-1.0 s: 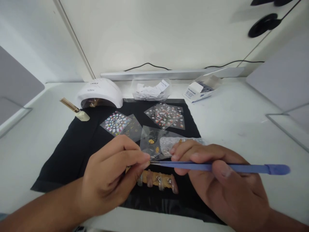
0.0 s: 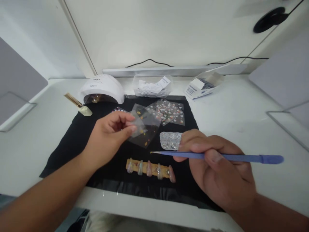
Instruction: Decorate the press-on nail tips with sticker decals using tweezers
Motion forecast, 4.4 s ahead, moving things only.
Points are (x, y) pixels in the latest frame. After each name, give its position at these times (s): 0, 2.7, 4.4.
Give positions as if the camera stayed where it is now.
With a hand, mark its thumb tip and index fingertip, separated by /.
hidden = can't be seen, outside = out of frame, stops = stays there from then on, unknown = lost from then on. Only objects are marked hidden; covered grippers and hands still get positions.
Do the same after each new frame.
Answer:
blue tweezers: (217, 157) (177, 180) (174, 177)
clear sheet of gold stickers: (144, 126) (139, 130) (139, 130)
left hand: (135, 125)/(134, 121) (130, 180)/(127, 182) (142, 172)/(140, 165)
right hand: (207, 147)/(190, 148) (165, 174)/(155, 180) (166, 172)/(155, 174)

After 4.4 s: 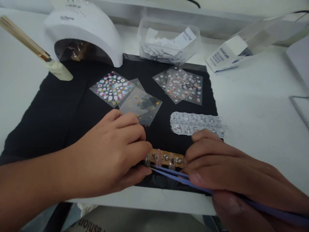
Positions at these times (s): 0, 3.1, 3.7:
blue tweezers: (232, 197) hidden (297, 122)
cream polish bottle with long gold cap: (47, 59) (47, 59) (64, 64)
left hand: (151, 163)/(147, 153) (50, 54)/(53, 63) (75, 72)/(72, 67)

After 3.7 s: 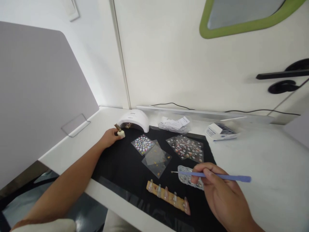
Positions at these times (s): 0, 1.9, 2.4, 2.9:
blue tweezers: (211, 176) (209, 182) (201, 189) (190, 200)
cream polish bottle with long gold cap: (120, 131) (104, 125) stops
gold holder strip with press-on nail tips: (127, 126) hidden hidden (94, 152)
tiny gold sticker decal: (172, 172) (173, 178) (162, 187) hidden
right hand: (200, 164)/(196, 169) (202, 172)/(197, 176) (189, 180)/(185, 184) (181, 196)/(168, 189)

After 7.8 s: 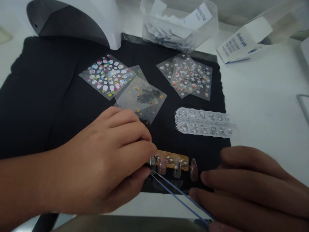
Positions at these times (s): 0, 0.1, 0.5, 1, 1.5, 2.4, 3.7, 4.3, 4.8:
tiny gold sticker decal: hidden hidden hidden (158, 177) hidden (162, 199) (161, 191) (153, 179) (157, 176)
left hand: (147, 164)/(155, 159) (146, 163)/(153, 161) (135, 169)/(148, 168) (141, 174)/(158, 171) (148, 184)/(161, 201) (148, 179)/(148, 203) (140, 178)/(157, 186) (146, 167)/(151, 157) (148, 166)/(151, 157)

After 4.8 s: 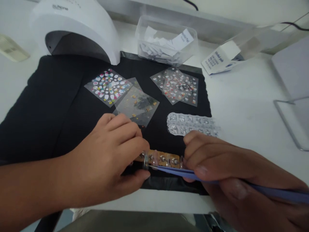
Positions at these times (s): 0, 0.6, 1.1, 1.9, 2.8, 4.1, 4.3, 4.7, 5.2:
blue tweezers: (232, 183) (236, 185) (237, 185) (229, 187) hidden hidden hidden hidden (226, 198)
left hand: (143, 163)/(145, 155) (145, 161)/(145, 156) (144, 162)/(143, 158) (144, 160)/(142, 155) (144, 160)/(142, 156) (133, 169)/(125, 183) (133, 167)/(126, 183) (134, 166)/(131, 180) (148, 169)/(144, 166)
right hand: (228, 181)/(194, 179) (227, 183)/(199, 179) (226, 187)/(199, 180) (216, 183)/(188, 179) unknown

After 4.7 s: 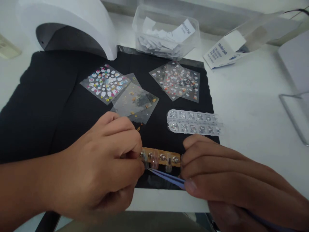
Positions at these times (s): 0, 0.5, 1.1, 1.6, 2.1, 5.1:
left hand: (132, 165)/(129, 180) (147, 168)/(142, 165) (147, 163)/(142, 164) (145, 164)/(141, 166) (141, 164)/(142, 168) (144, 163)/(142, 168)

